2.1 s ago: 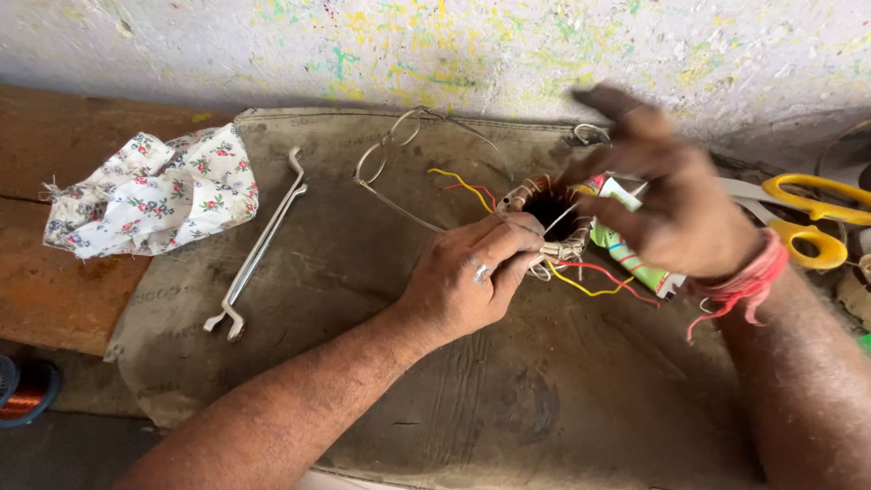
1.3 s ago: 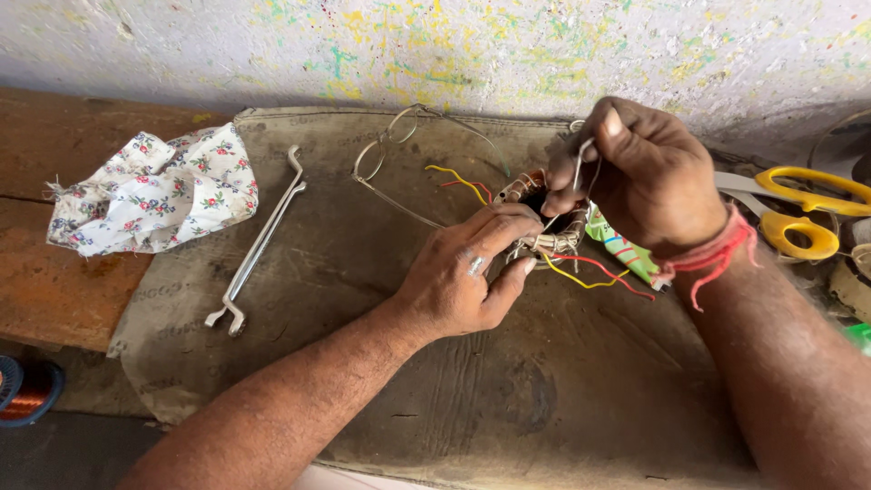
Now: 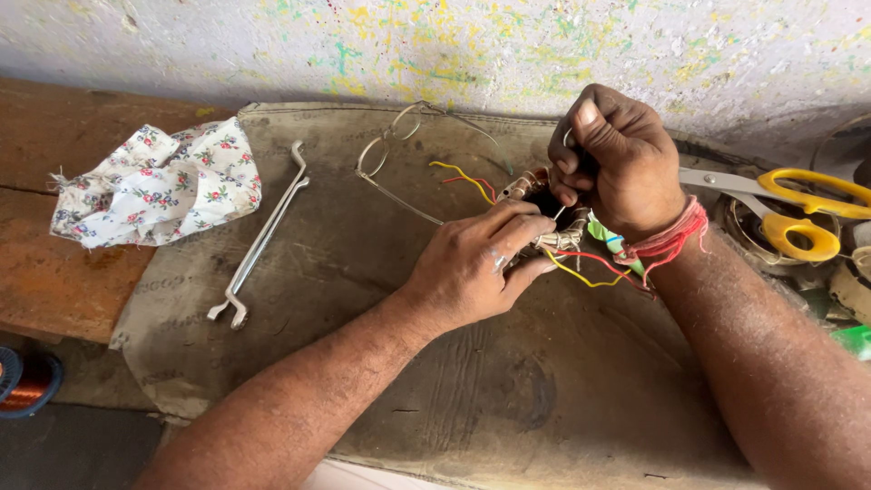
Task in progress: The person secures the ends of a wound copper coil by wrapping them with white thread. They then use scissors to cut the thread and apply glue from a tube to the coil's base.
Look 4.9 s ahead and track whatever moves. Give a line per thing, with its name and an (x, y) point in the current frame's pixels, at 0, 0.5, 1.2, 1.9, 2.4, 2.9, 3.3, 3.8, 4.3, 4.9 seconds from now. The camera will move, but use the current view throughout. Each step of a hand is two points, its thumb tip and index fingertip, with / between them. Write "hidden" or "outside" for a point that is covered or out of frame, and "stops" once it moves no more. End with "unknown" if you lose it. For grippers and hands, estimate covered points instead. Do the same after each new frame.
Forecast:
wound copper coil with red and yellow leads: (547, 214) (549, 211) (551, 210) (551, 212) (554, 212) (550, 210) (555, 208) (566, 202) (566, 197) (570, 204)
white thread: (559, 212) (562, 214) (563, 212) (563, 213) (566, 213) (566, 212) (566, 212) (575, 206) (583, 206) (577, 209)
left hand: (551, 268)/(549, 225) (568, 251)/(538, 240) (560, 246)/(536, 235) (555, 241)/(541, 228) (545, 240)/(543, 227) (561, 254)/(491, 152) (562, 274)/(525, 154) (552, 269)/(584, 232) (599, 275)/(593, 251) (550, 277)/(555, 263)
right hand: (587, 102)/(584, 139) (593, 99)/(587, 136) (599, 96)/(595, 133) (601, 96)/(597, 132) (606, 94)/(602, 133) (617, 90)/(606, 134) (622, 94)/(612, 134) (642, 98)/(630, 133) (634, 100)/(623, 139) (633, 100)/(621, 138)

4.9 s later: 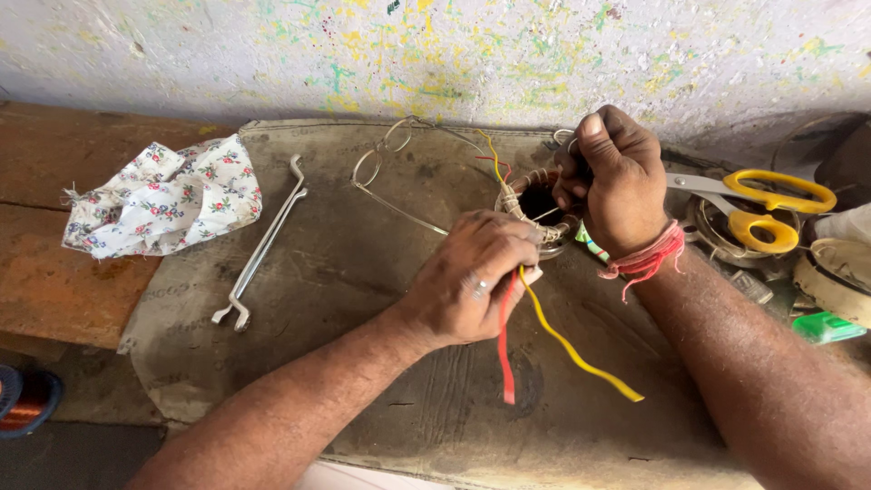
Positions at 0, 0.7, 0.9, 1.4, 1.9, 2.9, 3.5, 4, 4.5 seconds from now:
white thread: (547, 214) (547, 211) (547, 212) (548, 211) (543, 207) (531, 251) (496, 290) (622, 246) (601, 290)
left hand: (524, 276)/(527, 262) (526, 256)/(537, 235) (536, 247)/(536, 229) (519, 230)/(522, 206) (518, 227)/(522, 199) (510, 227)/(516, 210) (506, 249)/(514, 241) (499, 247)/(500, 247) (487, 267)/(501, 279)
right hand: (590, 114)/(583, 148) (594, 112)/(585, 146) (594, 112)/(584, 145) (593, 113)/(586, 147) (596, 107)/(590, 142) (484, 293)/(488, 282) (499, 339)/(503, 332) outside (768, 306)/(756, 273)

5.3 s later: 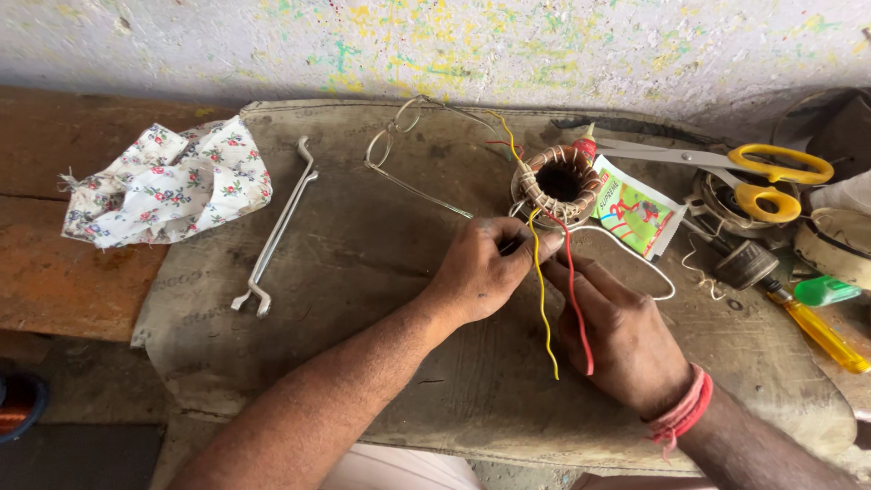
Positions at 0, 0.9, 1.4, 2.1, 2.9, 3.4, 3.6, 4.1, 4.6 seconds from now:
white thread: (619, 245) (607, 276) (553, 335) (607, 274) (606, 275) (576, 277) (570, 279) stops
left hand: (557, 239)/(538, 260) (549, 260)/(537, 266) (551, 264)/(539, 265) (545, 262)/(533, 268) (529, 238)/(514, 222) (548, 261)/(537, 247) (551, 265)/(537, 245) (548, 264)/(532, 248) (546, 272)/(527, 255)
right hand: (560, 321)/(544, 267) (540, 320)/(552, 303) (573, 301)/(555, 291) (577, 342)/(566, 334) (642, 256)/(637, 259) (603, 277)/(600, 290) (594, 279)/(592, 298) (589, 273)/(590, 288) (586, 255)/(584, 269)

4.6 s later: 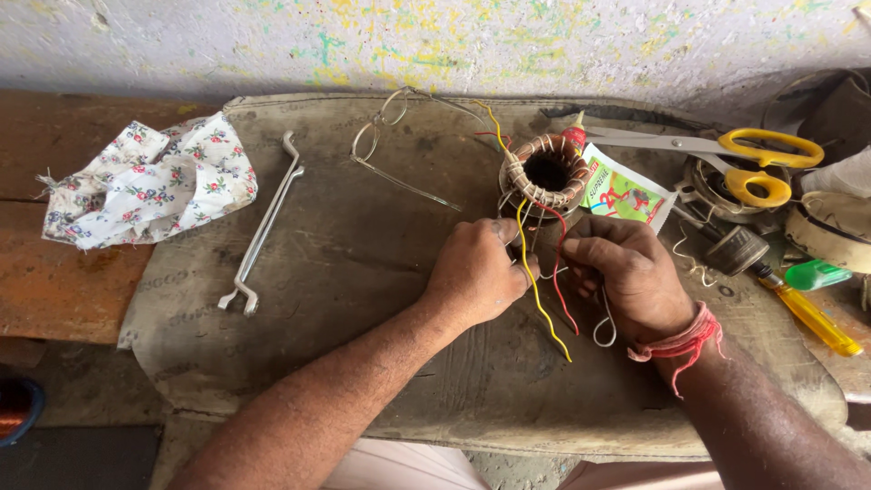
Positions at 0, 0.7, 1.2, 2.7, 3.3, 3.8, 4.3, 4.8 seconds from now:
white thread: (555, 274) (489, 214) (568, 262) (524, 262) (583, 269) (581, 270) (653, 151) (553, 170)
left hand: (535, 263)/(516, 247) (520, 254)/(514, 245) (512, 237)/(510, 226) (513, 226)/(506, 240) (513, 236)/(509, 241) (511, 244)/(505, 246) (522, 250)/(518, 248) (526, 256)/(518, 260)
right hand: (574, 246)/(572, 260) (507, 221)/(507, 215) (608, 229)/(609, 242) (528, 229)/(537, 220) (560, 177)/(544, 157) (545, 172)/(537, 165) (709, 88)/(762, 41) (583, 197)/(588, 178)

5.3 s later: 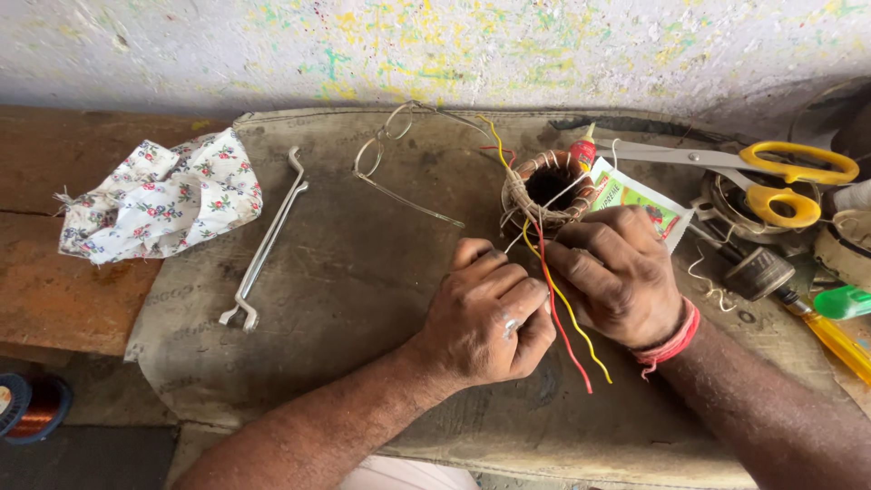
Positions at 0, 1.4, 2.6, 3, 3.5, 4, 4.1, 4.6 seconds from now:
left hand: (545, 305)/(532, 308) (525, 211)/(544, 200) (528, 212)/(540, 197) (528, 213)/(539, 200) (544, 256)/(550, 201) (541, 241)/(549, 202) (539, 238)/(549, 202) (511, 236)/(546, 202)
right hand: (550, 269)/(544, 243) (548, 292)/(543, 264) (635, 137)/(628, 112) (599, 126)/(583, 125) (610, 84)/(599, 123) (606, 78)/(601, 119) (608, 78)/(603, 119) (623, 87)/(619, 120)

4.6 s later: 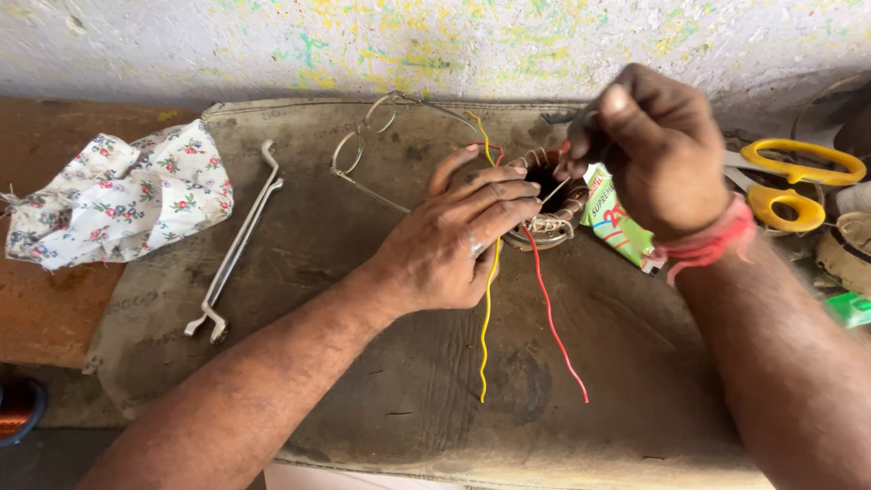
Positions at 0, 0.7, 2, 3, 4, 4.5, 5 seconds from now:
white thread: (555, 191) (550, 227) (546, 286) (536, 286) (535, 268) (539, 236) (537, 231)
left hand: (496, 246)/(531, 211) (552, 233)/(538, 245) (538, 218)/(549, 209) (527, 212)/(519, 217) (499, 226)/(485, 231) (504, 160)/(508, 171) (496, 146)/(497, 158)
right hand: (612, 89)/(608, 125) (538, 339)/(559, 321) (571, 224)/(574, 214) (554, 218)/(540, 195) (595, 219)/(599, 208) (581, 221)/(585, 222) (571, 200)/(578, 208)

